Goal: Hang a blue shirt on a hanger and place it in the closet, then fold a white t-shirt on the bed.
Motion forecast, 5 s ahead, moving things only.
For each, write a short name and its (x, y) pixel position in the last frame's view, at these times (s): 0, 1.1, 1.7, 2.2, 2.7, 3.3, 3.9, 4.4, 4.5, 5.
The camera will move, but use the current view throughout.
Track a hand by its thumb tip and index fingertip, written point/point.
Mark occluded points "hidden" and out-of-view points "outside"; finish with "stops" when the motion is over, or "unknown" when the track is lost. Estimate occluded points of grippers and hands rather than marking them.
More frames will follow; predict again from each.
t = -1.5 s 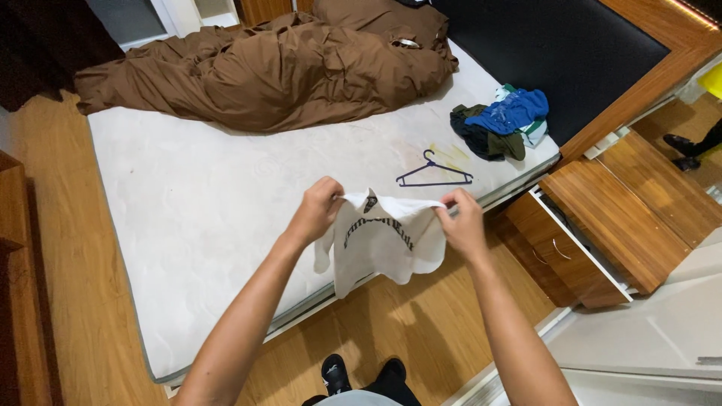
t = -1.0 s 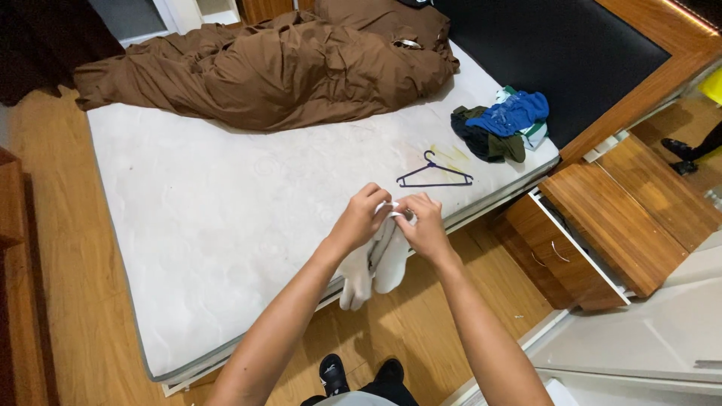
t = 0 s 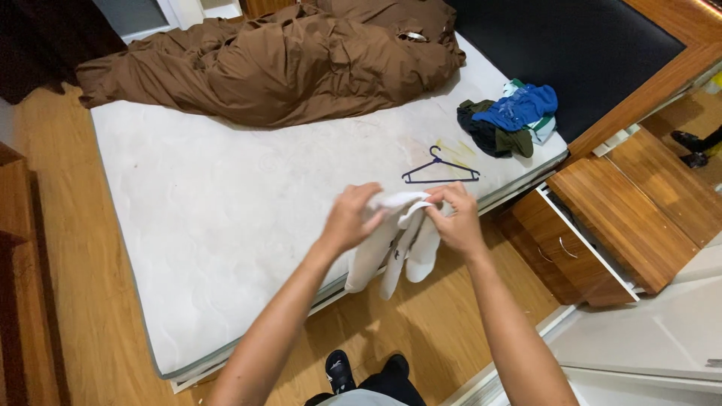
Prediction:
white t-shirt with black lettering: (395, 239) (450, 208) (465, 204) (459, 206) (449, 190) (423, 197) (399, 204) (395, 190) stops
left hand: (385, 211)/(384, 192) (398, 167)/(396, 164) (406, 163)/(412, 158) (412, 164)/(413, 160) (425, 148)/(425, 138) (418, 161)/(424, 155) (385, 169)/(393, 158) (333, 137)/(334, 135) (334, 142)/(335, 141) (341, 140)/(343, 136)
right hand: (424, 205)/(427, 204) (520, 176)/(521, 172) (535, 174)/(541, 174) (522, 171)/(532, 171) (492, 150)/(503, 150) (445, 166)/(448, 160) (435, 174)/(438, 176) (473, 153)/(478, 154) (474, 154)/(479, 154) (469, 157)/(469, 156)

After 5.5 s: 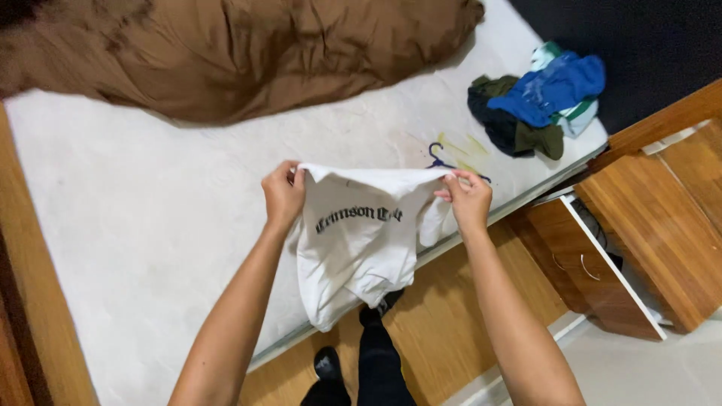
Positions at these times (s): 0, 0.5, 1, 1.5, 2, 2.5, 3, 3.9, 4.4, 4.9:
white t-shirt with black lettering: (361, 235) (364, 172) (363, 164) (370, 170) (368, 159) (372, 157) (371, 158) (361, 160) stops
left hand: (301, 168)/(301, 166) (321, 101)/(319, 98) (322, 86)/(320, 80) (349, 131)/(337, 116) (344, 124)/(333, 110) (353, 129)/(342, 112) (353, 132)/(346, 120) (357, 164)/(349, 149) (360, 168)/(350, 153) (365, 173)/(357, 154)
right hand: (447, 175)/(447, 172) (435, 106)/(436, 107) (418, 94)/(417, 93) (385, 133)/(390, 116) (379, 119)/(383, 100) (380, 123)/(384, 103) (380, 119)/(385, 102) (369, 163)/(373, 144) (370, 164)/(375, 147) (372, 172)/(380, 152)

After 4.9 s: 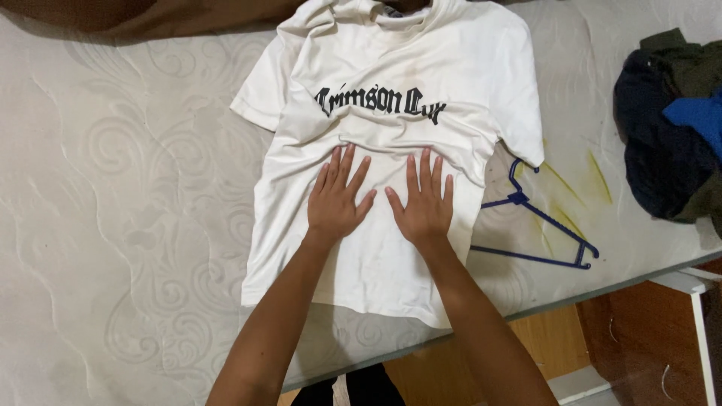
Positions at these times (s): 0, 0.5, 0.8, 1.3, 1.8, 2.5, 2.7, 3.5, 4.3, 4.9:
white t-shirt with black lettering: (381, 160) (381, 135) (384, 128) (386, 140) (390, 120) (390, 131) (392, 138) (397, 155) (395, 138) (394, 123)
left hand: (374, 192)/(368, 156) (376, 132)/(371, 95) (379, 125)/(373, 88) (376, 140)/(383, 116) (387, 244)/(385, 195) (371, 225)/(393, 196) (378, 226)/(395, 194) (358, 256)/(369, 227) (357, 202)/(365, 161) (371, 168)/(376, 127)
right hand: (388, 190)/(412, 156) (390, 135)/(415, 101) (392, 125)/(414, 89) (391, 140)/(411, 111) (408, 195)/(419, 166) (410, 214)/(425, 175) (397, 239)/(417, 186) (452, 268)/(436, 245) (415, 209)/(429, 168) (421, 169)/(427, 139)

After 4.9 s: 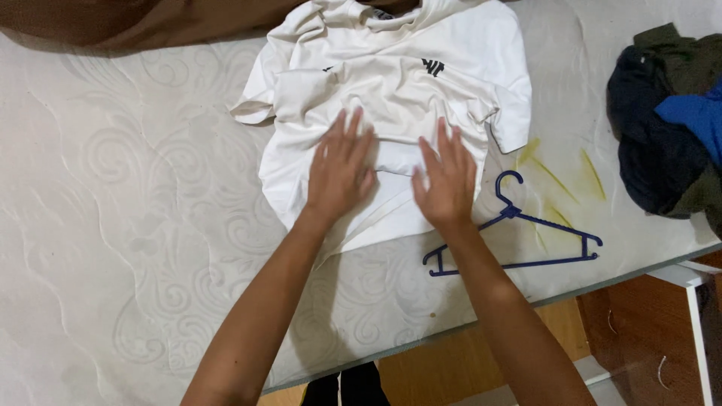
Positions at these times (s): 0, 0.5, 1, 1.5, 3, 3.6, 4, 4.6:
white t-shirt with black lettering: (387, 122) (385, 132) (380, 131) (381, 135) (392, 135) (389, 135) (396, 135) (405, 170)
left hand: (364, 169)/(368, 127) (351, 162)/(362, 123) (357, 181)/(360, 133) (365, 204)/(364, 159) (336, 194)/(344, 156) (359, 165)/(355, 133) (393, 250)/(388, 201) (378, 272)/(381, 262)
right hand: (416, 169)/(422, 138) (417, 167)/(421, 125) (411, 178)/(415, 136) (414, 198)/(414, 169) (469, 203)/(476, 155) (444, 174)/(452, 141) (429, 236)/(420, 201) (429, 281)/(426, 271)

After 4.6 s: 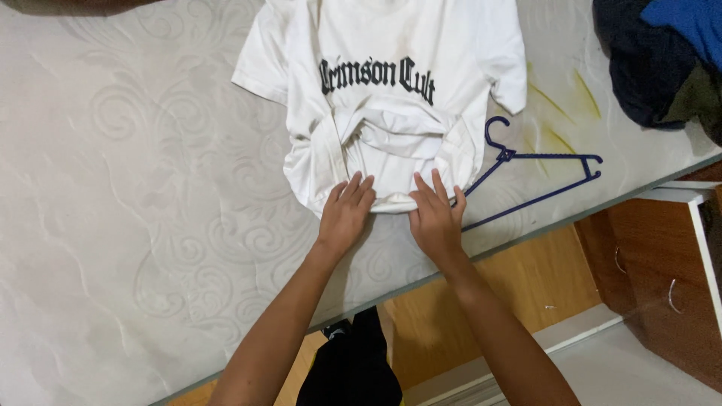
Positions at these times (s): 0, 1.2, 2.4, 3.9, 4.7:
white t-shirt with black lettering: (386, 99) (373, 103) (371, 106) (357, 160) (374, 157)
left hand: (367, 203)/(369, 194) (296, 163)/(284, 127) (329, 156)/(312, 107) (318, 229)/(303, 192) (463, 264)/(462, 218)
right hand: (416, 207)/(412, 197) (397, 150)/(406, 111) (386, 143)/(395, 106) (341, 198)/(342, 172) (520, 247)/(530, 207)

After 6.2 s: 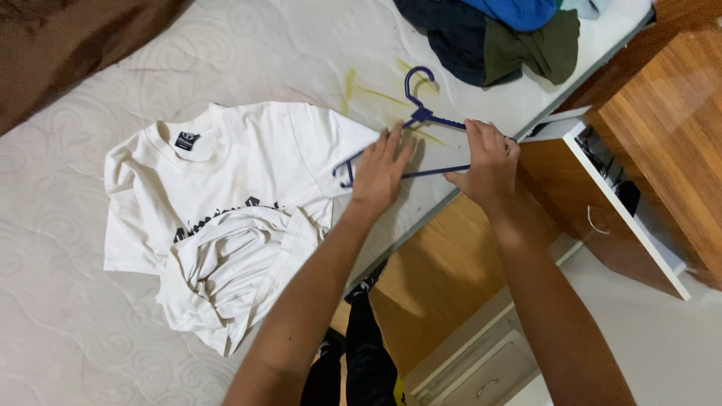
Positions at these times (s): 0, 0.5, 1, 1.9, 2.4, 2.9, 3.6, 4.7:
white t-shirt with black lettering: (231, 214) (231, 214) (231, 214) (223, 223) (214, 219) (220, 212) (213, 219) (217, 227)
navy plastic hanger: (425, 143) (369, 94) stops
left hand: (389, 170)/(412, 136) (332, 138)/(321, 110) (336, 151)/(323, 119) (218, 283)/(185, 248) (174, 251)/(168, 243) (261, 288)/(240, 265) (247, 293)/(232, 272) (186, 285)/(152, 263)
right hand: (446, 176)/(467, 122) (377, 141)/(411, 100) (371, 147)/(389, 111) (235, 279)/(227, 219) (248, 231)/(221, 205) (264, 247)/(252, 203) (242, 268)/(231, 220) (235, 250)/(219, 218)

